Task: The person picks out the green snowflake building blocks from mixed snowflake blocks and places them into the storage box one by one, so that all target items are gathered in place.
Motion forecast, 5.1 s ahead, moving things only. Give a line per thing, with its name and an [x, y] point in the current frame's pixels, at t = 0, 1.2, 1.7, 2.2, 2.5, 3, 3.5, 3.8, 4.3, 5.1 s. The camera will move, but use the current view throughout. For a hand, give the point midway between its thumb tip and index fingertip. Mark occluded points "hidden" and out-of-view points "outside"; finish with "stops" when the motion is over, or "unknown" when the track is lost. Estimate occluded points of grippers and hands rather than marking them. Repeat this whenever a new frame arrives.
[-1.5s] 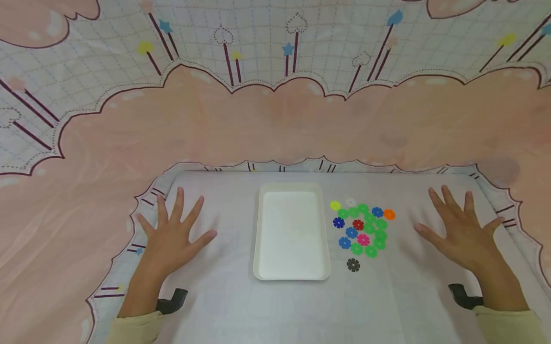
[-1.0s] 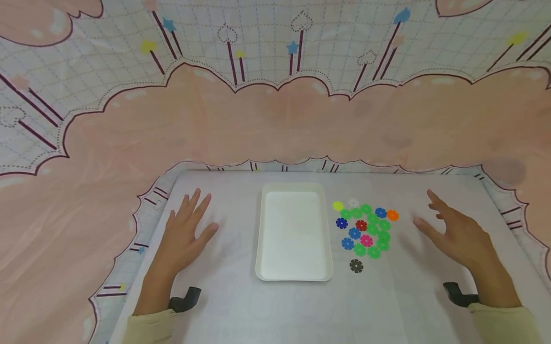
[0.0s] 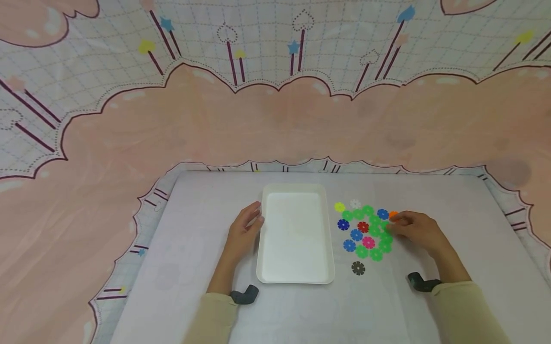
green snowflake block: [386, 226] [387, 227] [387, 227] [386, 226] [382, 226] [362, 220] [346, 213] [334, 208] [309, 202] [286, 203]
right hand: [383, 223] [384, 227] [384, 228] [384, 225] [378, 223] [357, 218] [340, 209] [328, 204] [305, 199] [282, 199]

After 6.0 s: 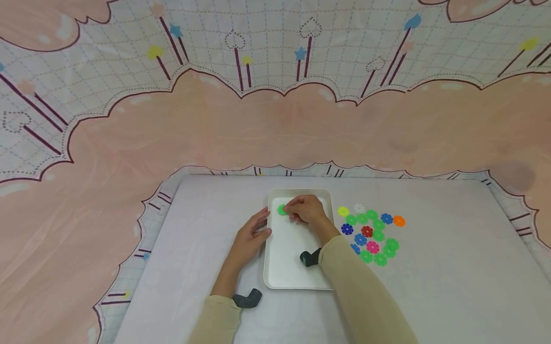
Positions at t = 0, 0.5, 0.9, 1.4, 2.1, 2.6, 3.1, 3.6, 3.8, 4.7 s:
right hand: [280, 208] [280, 210] [280, 210] [280, 210] [280, 210] [281, 210] [279, 209] [287, 209] [301, 207] [376, 222]

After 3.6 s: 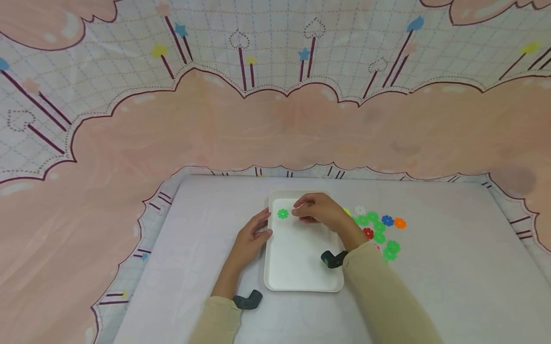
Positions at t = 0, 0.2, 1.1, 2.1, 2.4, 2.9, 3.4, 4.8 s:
green snowflake block: [393, 247] [393, 247] [393, 247] [393, 247] [393, 247] [394, 246] [394, 246] [383, 234]
right hand: [288, 210] [302, 207] [377, 223] [384, 245] [386, 247] [387, 245] [389, 245] [375, 229]

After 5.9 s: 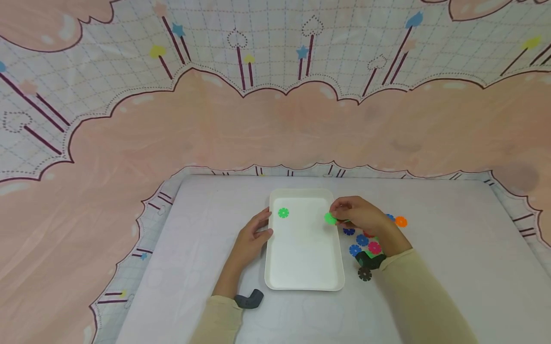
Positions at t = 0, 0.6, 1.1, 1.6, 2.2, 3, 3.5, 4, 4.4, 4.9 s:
green snowflake block: [331, 219] [303, 215] [290, 215] [287, 220] [285, 224] stops
right hand: [324, 213] [297, 210] [286, 213] [284, 217] stops

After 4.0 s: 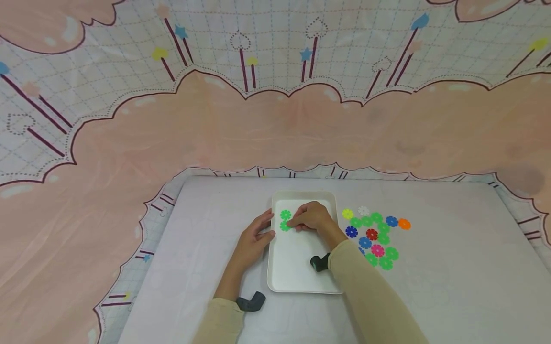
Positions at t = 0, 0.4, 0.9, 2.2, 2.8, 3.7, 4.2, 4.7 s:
right hand: [285, 222] [286, 221] [285, 221] [330, 218] [364, 229] [387, 248] stops

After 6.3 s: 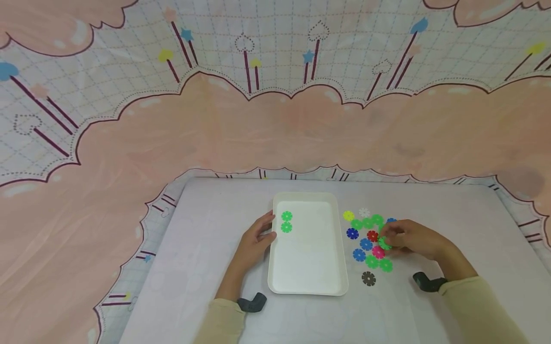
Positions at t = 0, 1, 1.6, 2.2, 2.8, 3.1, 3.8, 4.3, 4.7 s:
green snowflake block: [385, 244] [346, 223] [331, 220] [313, 212] [302, 214] [300, 215] stops
right hand: [375, 240] [339, 220] [323, 217] [306, 210] [298, 212] stops

